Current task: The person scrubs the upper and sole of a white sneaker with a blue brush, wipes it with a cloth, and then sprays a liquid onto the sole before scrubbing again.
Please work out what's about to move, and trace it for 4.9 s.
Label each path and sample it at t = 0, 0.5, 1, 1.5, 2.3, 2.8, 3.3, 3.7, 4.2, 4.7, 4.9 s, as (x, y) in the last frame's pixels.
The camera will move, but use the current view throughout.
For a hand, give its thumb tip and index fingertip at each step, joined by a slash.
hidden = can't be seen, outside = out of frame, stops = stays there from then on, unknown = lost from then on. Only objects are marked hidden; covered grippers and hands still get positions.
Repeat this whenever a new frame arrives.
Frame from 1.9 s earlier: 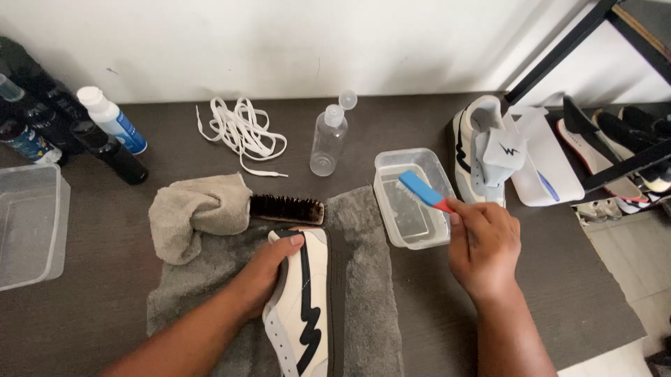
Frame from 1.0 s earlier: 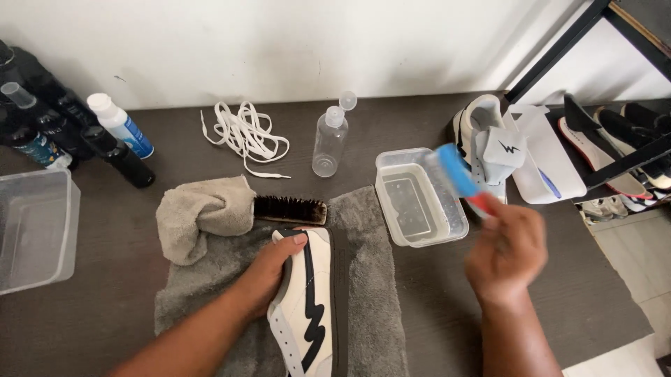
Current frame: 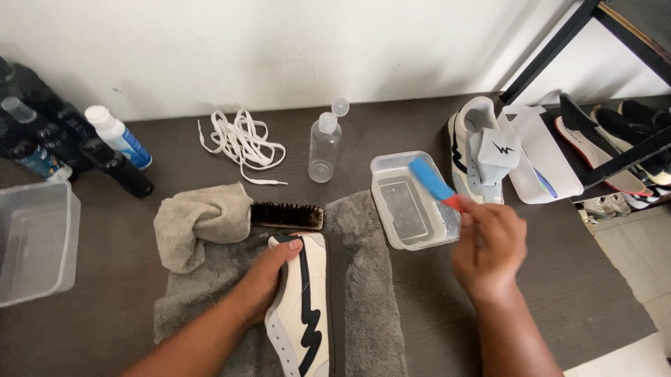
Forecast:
blue and red scrub brush: (451, 200) (453, 200) (448, 200) (454, 202) (348, 261) (325, 317) (333, 264) (335, 238) (330, 302) (339, 235) (331, 303)
left hand: (298, 245)/(318, 260) (298, 245)/(317, 259) (299, 245)/(320, 261) (298, 249)/(313, 254) (301, 250)/(317, 248) (301, 251)/(315, 247) (304, 257)/(320, 249) stops
right hand: (470, 213)/(463, 199) (475, 212)/(463, 199) (467, 209)/(458, 198) (476, 212)/(465, 203) (363, 243)/(359, 257) (295, 284)/(319, 283) (312, 226)/(336, 236) (316, 207)/(338, 214) (297, 276)/(327, 274) (326, 201)/(345, 210) (298, 279)/(330, 274)

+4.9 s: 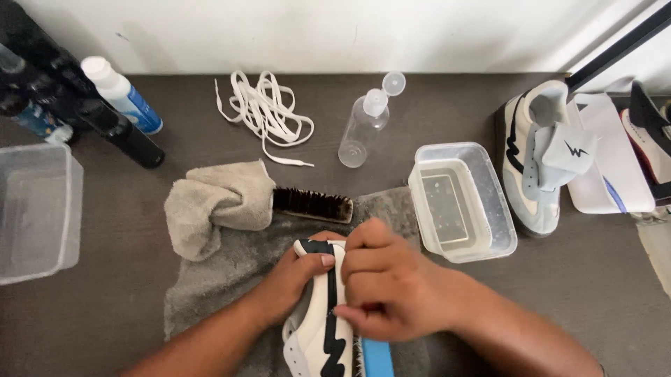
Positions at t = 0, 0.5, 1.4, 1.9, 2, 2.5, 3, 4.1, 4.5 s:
white sneaker with black zigzag stripe: (325, 337) (326, 334) (319, 336) (327, 336) (323, 338) (323, 338) (323, 340) (321, 343) (312, 342)
blue and red scrub brush: (375, 346) (386, 271) (368, 364) (378, 272) (363, 351) (368, 341) (363, 338) (355, 367) (345, 297)
right hand: (336, 311)/(373, 304) (366, 226)/(395, 243) (324, 334)/(353, 326) (359, 225)/(390, 241) (348, 304)/(364, 316) (348, 293)/(378, 299) (350, 291)/(379, 300) (328, 328)/(355, 329) (323, 368)/(360, 364)

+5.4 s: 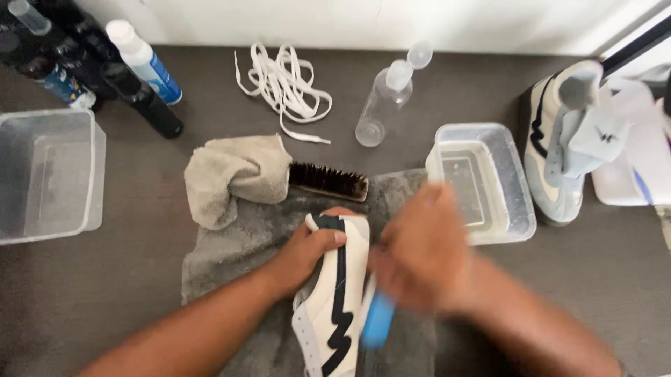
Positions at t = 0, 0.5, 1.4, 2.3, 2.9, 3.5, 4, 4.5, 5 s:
white sneaker with black zigzag stripe: (335, 314) (324, 317) (332, 311) (324, 306) (326, 312) (330, 316) (322, 314) (332, 317) (329, 314)
blue and red scrub brush: (383, 301) (362, 277) (377, 328) (363, 289) (380, 266) (388, 296) (367, 272) (380, 305) (366, 359)
right hand: (371, 256)/(397, 271) (344, 338)/(376, 338) (352, 291)/(395, 255) (359, 330)/(367, 336) (354, 331)/(375, 335) (369, 271)/(394, 281) (340, 343)/(367, 345) (362, 273)/(393, 284) (354, 302)/(379, 306)

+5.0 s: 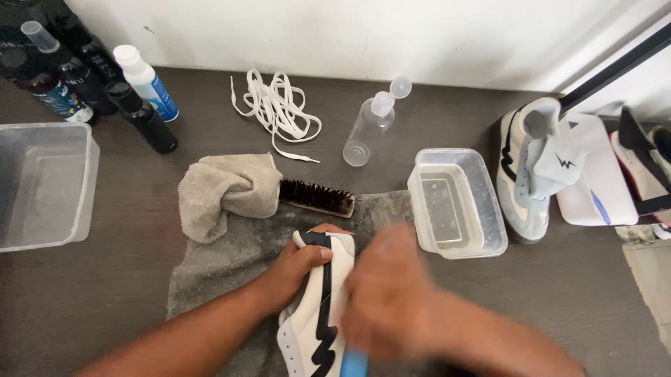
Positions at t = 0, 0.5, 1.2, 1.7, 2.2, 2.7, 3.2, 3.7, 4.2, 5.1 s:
blue and red scrub brush: (355, 358) (366, 367) (370, 369) (376, 284) (359, 348) (371, 300) (371, 276) (362, 351) (370, 283) (351, 354)
right hand: (345, 304)/(367, 310) (334, 331)/(359, 328) (334, 330)/(364, 320) (358, 262)/(385, 276) (344, 291)/(366, 296) (356, 263)/(381, 273) (361, 241)/(387, 258) (332, 307)/(363, 304) (356, 255)/(380, 268) (339, 305)/(361, 316)

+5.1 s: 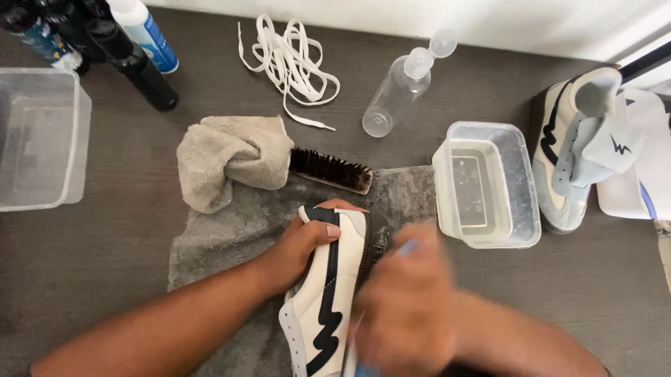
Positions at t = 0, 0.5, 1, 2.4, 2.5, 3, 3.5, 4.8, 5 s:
white sneaker with black zigzag stripe: (323, 312) (329, 312) (330, 314) (338, 310) (336, 313) (340, 310) (332, 321) (327, 319) (324, 322)
blue and red scrub brush: (367, 369) (474, 235) (453, 180) (394, 267) stops
beige cloth: (233, 158) (233, 158) (233, 158) (233, 158) (233, 162) (376, 128) (361, 222) (507, 307) (394, 230)
left hand: (336, 235)/(363, 222) (338, 236)/(365, 220) (339, 235)/(366, 220) (341, 227)/(357, 223) (342, 226)/(359, 220) (346, 239)/(362, 224) (338, 221)/(345, 236) (338, 225)/(353, 236) (336, 224)/(345, 242)
right hand: (356, 311)/(380, 324) (486, 191)/(512, 226) (469, 180)/(476, 209) (229, 186)/(207, 109) (232, 172)/(212, 133) (432, 142)/(371, 100) (406, 289)/(348, 276) outside/(590, 373) (431, 364)/(392, 304)

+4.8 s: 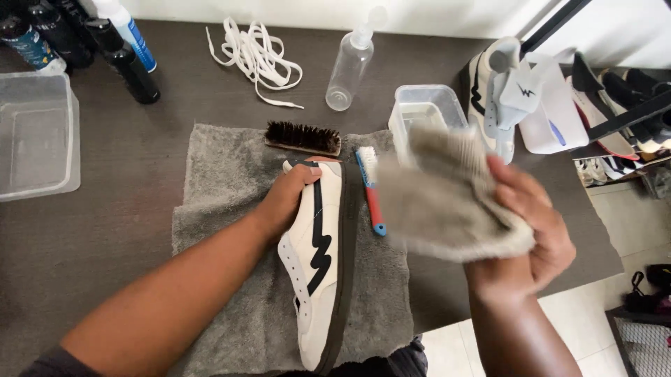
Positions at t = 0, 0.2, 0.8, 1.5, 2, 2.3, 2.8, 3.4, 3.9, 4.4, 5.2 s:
white sneaker with black zigzag stripe: (319, 256) (316, 258) (309, 234) (319, 255) (304, 242) (322, 250) (328, 257) (326, 260) (327, 258) (306, 217) (333, 274)
beige cloth: (453, 199) (361, 160) (328, 308) (427, 184) (342, 256) (340, 321) (410, 184) (250, 160) stops
left hand: (316, 173)/(330, 183) (314, 173)/(324, 188) (312, 175)/(334, 165) (310, 171)/(317, 180) (316, 173)/(312, 184) (314, 174)/(314, 185) (318, 172)/(318, 185) (314, 157)/(327, 158) (312, 163)/(320, 165) (263, 218)/(247, 111) (334, 209)/(357, 233)
right hand: (490, 214)/(499, 196) (398, 217)/(365, 190) outside/(319, 374) (410, 248)/(412, 227) (345, 337)/(327, 332) outside (427, 200)/(407, 191) (260, 119)/(187, 78) (396, 259)/(385, 219) (368, 285)/(383, 247) (425, 201)/(399, 190)

